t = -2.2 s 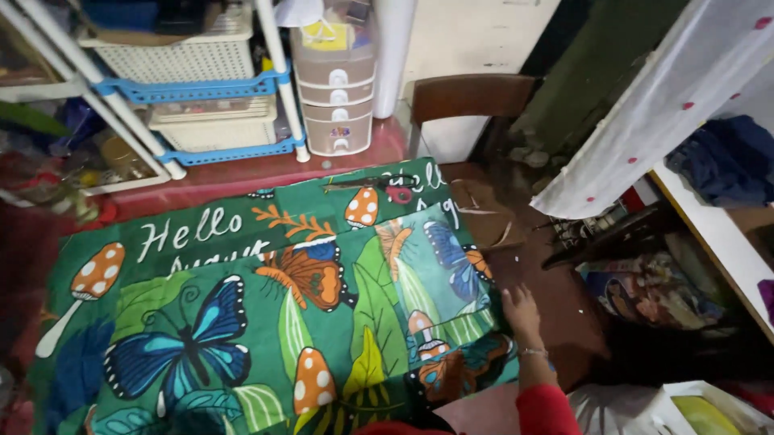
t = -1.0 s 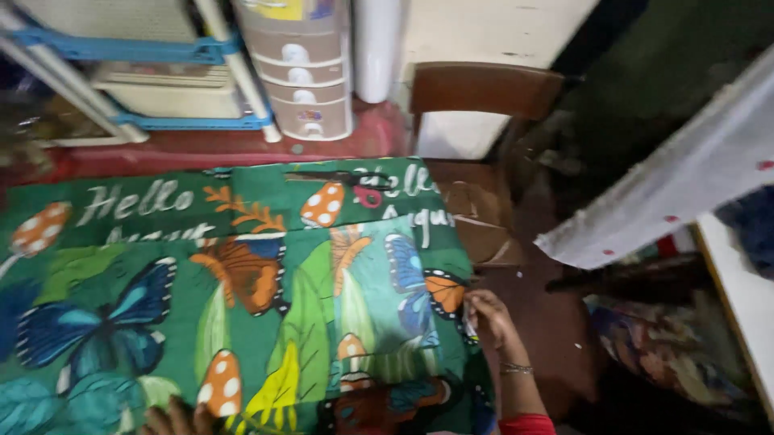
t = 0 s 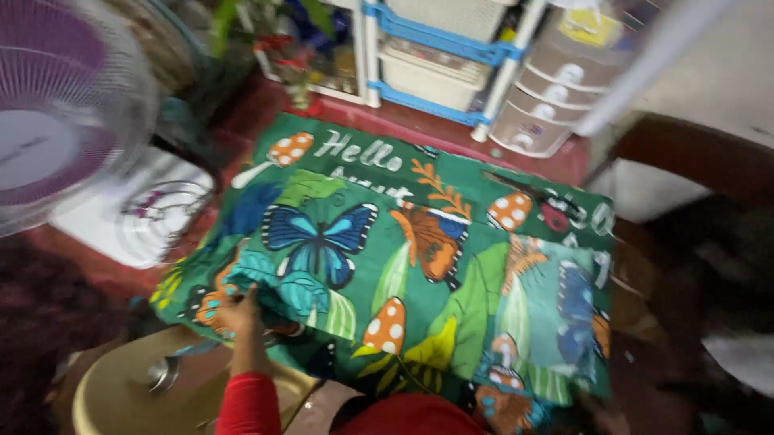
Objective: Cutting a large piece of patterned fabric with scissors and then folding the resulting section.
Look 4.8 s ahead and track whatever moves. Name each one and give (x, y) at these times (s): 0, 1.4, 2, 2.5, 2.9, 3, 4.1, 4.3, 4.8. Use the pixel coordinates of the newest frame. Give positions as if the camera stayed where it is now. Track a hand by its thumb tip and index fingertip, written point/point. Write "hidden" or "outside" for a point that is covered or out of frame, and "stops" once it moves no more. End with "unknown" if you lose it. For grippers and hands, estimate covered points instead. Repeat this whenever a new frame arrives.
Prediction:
left hand: (256, 276)/(247, 289) (243, 272)/(236, 261) (365, 230)/(365, 210) (375, 223)/(376, 205) (376, 226)/(378, 207) (377, 228)/(379, 208) (381, 231)/(384, 211) stops
right hand: (578, 390)/(579, 395) (527, 348)/(552, 334) (530, 352)/(559, 335) (530, 354)/(554, 335) (517, 283)/(519, 258) (505, 261)/(502, 241) (486, 253)/(487, 239) (485, 255)/(486, 241) (481, 278)/(484, 267)

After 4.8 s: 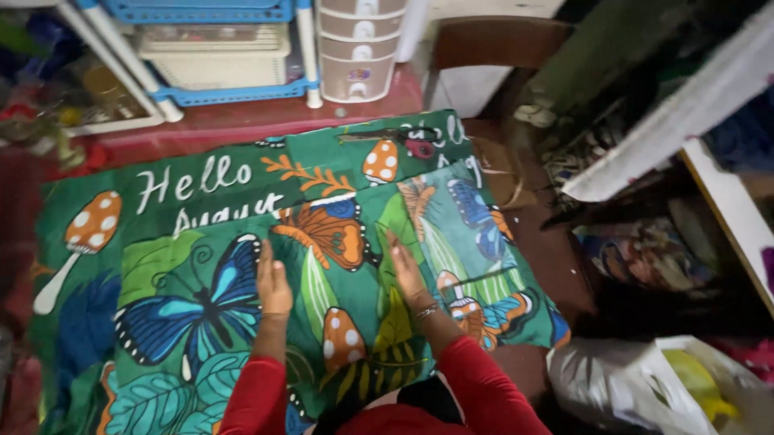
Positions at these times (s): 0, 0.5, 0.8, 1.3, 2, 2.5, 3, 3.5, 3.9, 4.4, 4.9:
left hand: (276, 260)/(267, 238) (284, 264)/(272, 245) (366, 286)/(352, 267) (445, 283)/(422, 275) (415, 217)/(404, 222) (410, 216)/(406, 215) (472, 284)/(452, 257) (472, 284)/(456, 255) (473, 286)/(456, 256) (469, 295)/(448, 262) (458, 297)/(448, 292)
right hand: (391, 244)/(387, 232) (393, 271)/(389, 252) (435, 299)/(428, 275) (513, 306)/(505, 284) (482, 323)/(469, 299) (483, 325)/(469, 300) (461, 204)/(454, 185) (455, 195)/(455, 173) (465, 196)/(464, 173) (491, 292)/(485, 259) (497, 298)/(485, 267)

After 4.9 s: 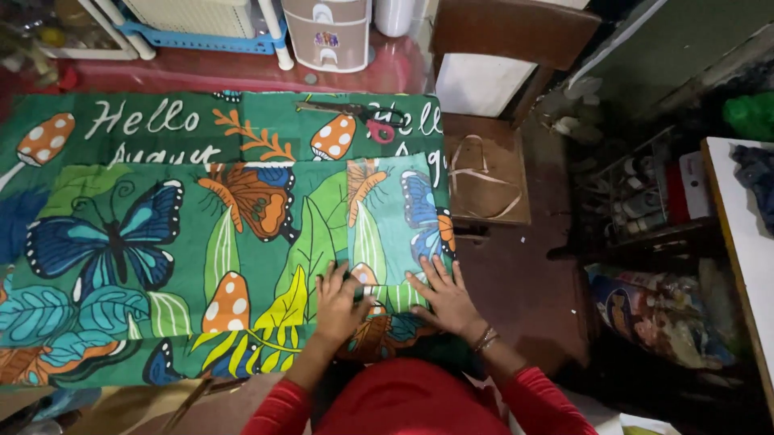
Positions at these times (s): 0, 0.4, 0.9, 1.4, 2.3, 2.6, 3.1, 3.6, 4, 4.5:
left hand: (371, 297)/(361, 289) (369, 298)/(362, 281) (352, 224)/(345, 211) (355, 193)/(351, 180) (351, 196)/(354, 177) (356, 195)/(352, 169) (364, 204)/(358, 176) (375, 220)/(364, 190) (376, 213)/(364, 185) (372, 208)/(360, 181)
right hand: (408, 309)/(405, 272) (408, 311)/(403, 276) (402, 294)/(401, 261) (413, 203)/(417, 179) (402, 186)/(412, 158) (394, 212)/(407, 181) (386, 226)/(392, 201) (377, 141)/(376, 120) (374, 130)/(382, 122) (386, 134)/(398, 130)

